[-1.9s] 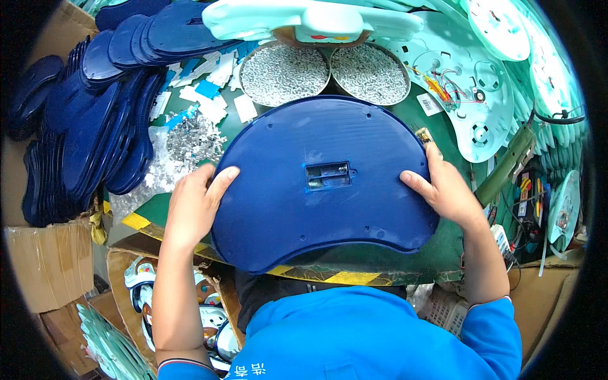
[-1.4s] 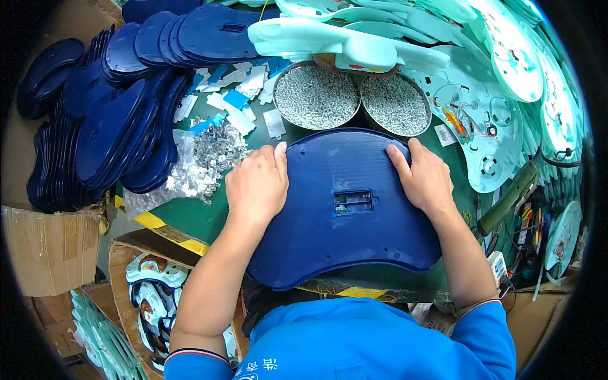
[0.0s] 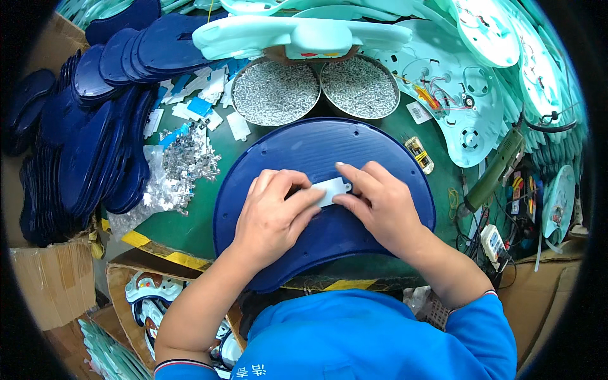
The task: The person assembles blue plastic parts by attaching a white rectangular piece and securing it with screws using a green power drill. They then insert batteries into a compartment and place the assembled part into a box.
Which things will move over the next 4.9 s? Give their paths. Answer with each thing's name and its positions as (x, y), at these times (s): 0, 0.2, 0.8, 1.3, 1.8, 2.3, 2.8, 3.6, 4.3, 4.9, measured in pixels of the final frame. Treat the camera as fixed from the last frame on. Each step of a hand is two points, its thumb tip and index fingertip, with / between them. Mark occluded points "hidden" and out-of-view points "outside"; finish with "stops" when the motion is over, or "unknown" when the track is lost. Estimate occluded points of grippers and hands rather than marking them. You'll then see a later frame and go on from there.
green electric screwdriver: (495, 171) (495, 171) (495, 171) (479, 183) (526, 188) (484, 247) (487, 253) (490, 262) (488, 257) (477, 252)
small silver screws: hidden hidden hidden hidden (349, 224) (338, 237) (341, 239) (373, 252) stops
left hand: (310, 213)/(318, 186) (316, 223)/(325, 201) (362, 103)/(369, 102) (347, 99)/(347, 94) (341, 229)/(348, 221) (330, 241)/(337, 233) (333, 245)/(341, 238) (338, 245)/(338, 238) stops
right hand: (342, 196)/(341, 172) (352, 213)/(348, 191) (510, 184)/(517, 171) (460, 201)/(466, 170) (547, 216)/(506, 141) (509, 318)/(467, 163) (516, 317)/(488, 169) (503, 325)/(480, 194) (495, 311)/(454, 188) (466, 318)/(418, 187)

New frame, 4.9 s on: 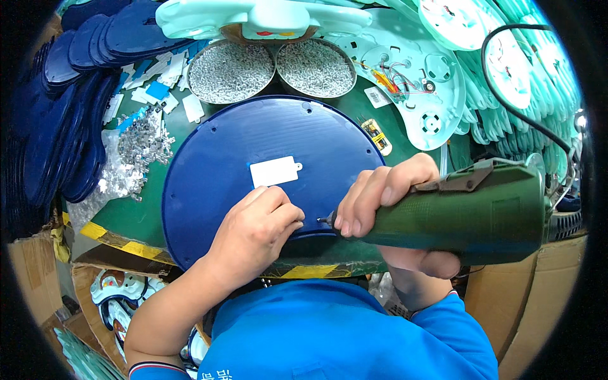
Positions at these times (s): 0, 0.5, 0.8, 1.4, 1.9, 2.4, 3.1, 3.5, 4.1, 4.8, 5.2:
green electric screwdriver: (447, 214) (420, 205) (372, 242) (331, 180) (369, 230) (314, 172) (434, 130) (453, 86) (407, 46) (417, 101) (412, 67)
left hand: (296, 226)/(296, 218) (278, 228)/(281, 220) (257, 240)/(254, 233) (246, 240)/(250, 224) (261, 240)/(263, 215) (229, 243)/(226, 233) (277, 185)/(282, 150) (239, 93)/(239, 87) (291, 130)/(290, 123) (291, 189)/(283, 176) (288, 172)/(290, 156)
right hand: (445, 292)/(372, 151) (458, 307)/(341, 128) (400, 345)/(270, 151) (376, 278)/(235, 171) (422, 316)/(266, 168) (327, 300)/(216, 165) (506, 207)/(345, 55) (502, 130)/(400, 36) (402, 61)/(333, 35) (437, 167)/(327, 89) (445, 93)/(342, 41)

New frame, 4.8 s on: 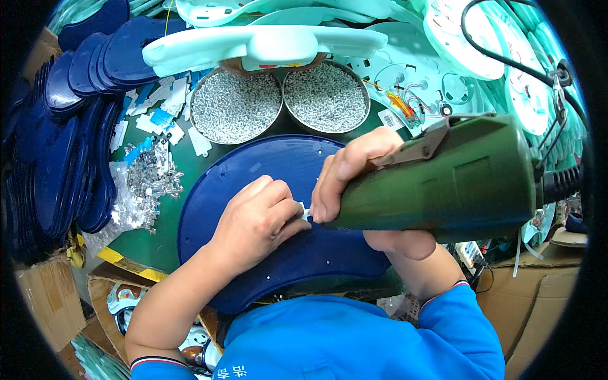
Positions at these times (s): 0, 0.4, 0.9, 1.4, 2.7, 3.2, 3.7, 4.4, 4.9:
green electric screwdriver: (432, 182) (432, 131) (459, 153) (441, 161) (500, 181) (497, 166) (505, 242) (496, 250) (493, 272)
left hand: (301, 227)/(294, 217) (298, 211)/(300, 197) (306, 203)/(301, 192) (295, 217)/(292, 202) (241, 119)/(239, 113) (351, 200)/(350, 192) (377, 238)/(381, 233) (372, 253)/(373, 246) (369, 252)/(374, 245)
right hand: (436, 266)/(336, 150) (463, 182)/(353, 82) (513, 214)/(418, 83) (508, 224)/(390, 90) (525, 247)/(475, 123) (498, 216)/(428, 132) (523, 287)/(487, 189) (487, 274)/(428, 194) (501, 304)/(467, 249)

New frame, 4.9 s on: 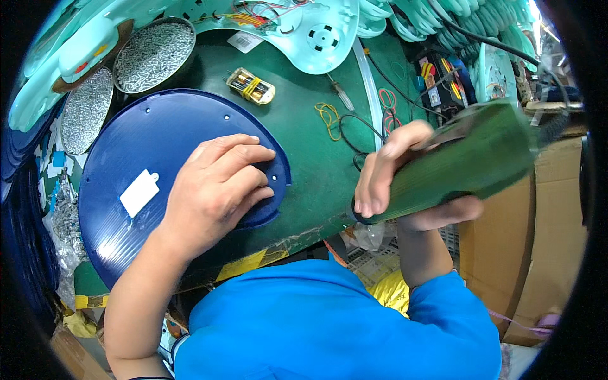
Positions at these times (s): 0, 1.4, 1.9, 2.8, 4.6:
left hand: (261, 193)/(256, 183) (102, 212)/(88, 217) (95, 197)/(81, 195) (98, 191)/(85, 194) (90, 119)/(89, 120)

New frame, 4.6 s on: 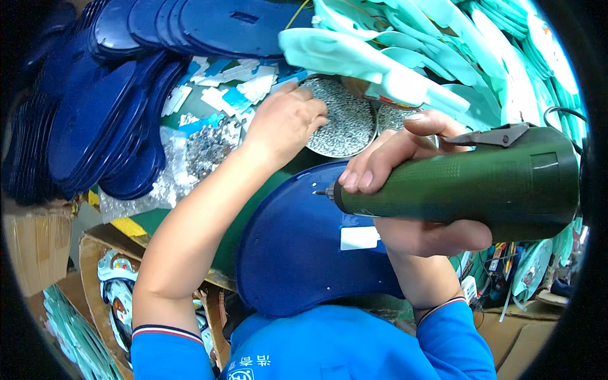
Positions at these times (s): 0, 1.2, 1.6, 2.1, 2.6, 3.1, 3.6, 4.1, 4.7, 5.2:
dark blue kidney-shaped plastic base: (342, 239) (342, 239) (342, 239) (338, 230) (131, 321) (138, 325) stops
white rectangular battery cover: (360, 237) hidden hidden (360, 233) outside hidden hidden hidden hidden hidden
green electric screwdriver: (461, 185) (313, 306) (359, 344) (387, 374) (479, 231) (488, 220) (503, 258) stops
dark blue kidney-shaped plastic base: (85, 122) (85, 122) (85, 122) (85, 122) (85, 122) (85, 122) (88, 116) hidden (89, 200) (221, 304)
mint green toy shell with wiring: hidden hidden hidden hidden hidden (511, 89) (511, 89) (440, 38) (349, 240) (366, 232)
left hand: (324, 120)/(318, 117) (262, 251)/(254, 248) (262, 290)/(248, 284) (268, 284)/(256, 276) unknown
right hand: (504, 265)/(399, 92) (320, 357)/(251, 169) outside/(269, 326) (445, 370)/(413, 254) (503, 210)/(496, 196) (493, 208)/(500, 206) (493, 173)/(509, 161) (492, 121)/(499, 106) (363, 287)/(371, 266) (281, 298)/(272, 287)

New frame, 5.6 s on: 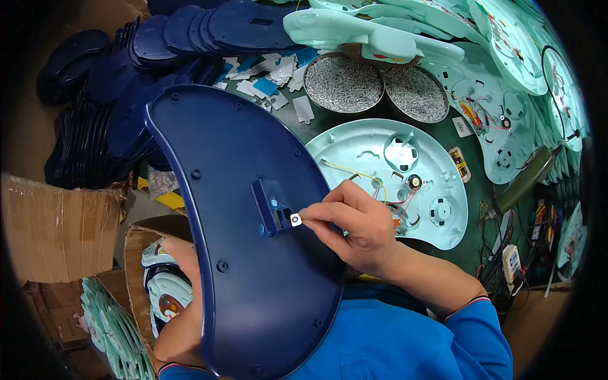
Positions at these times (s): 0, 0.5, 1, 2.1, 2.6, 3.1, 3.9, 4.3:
dark blue kidney-shaped plastic base: (258, 218) (285, 192) (284, 195) (293, 180) (289, 180) (284, 186) (390, 138) (402, 134)
red wire with metal battery contact: (296, 219) (316, 204) (318, 206) (330, 218) (331, 222) (333, 231) hidden hidden
yellow wire with metal battery contact: (328, 163) (328, 163) (328, 163) (340, 192) (314, 196) (317, 205) hidden hidden
left hand: (218, 268)/(248, 207) (254, 279)/(286, 224) (234, 260)/(275, 214) (237, 218)/(282, 180) (230, 225)/(284, 181) (231, 229)/(272, 179) (344, 218)/(344, 189) (287, 138)/(281, 136)
right hand: (310, 222)/(306, 211) (328, 211)/(330, 206) (324, 226)/(326, 209) (346, 204)/(349, 194) (325, 212)/(320, 195) (325, 216)/(323, 200) (493, 149)/(407, 134) (498, 148)/(422, 129)

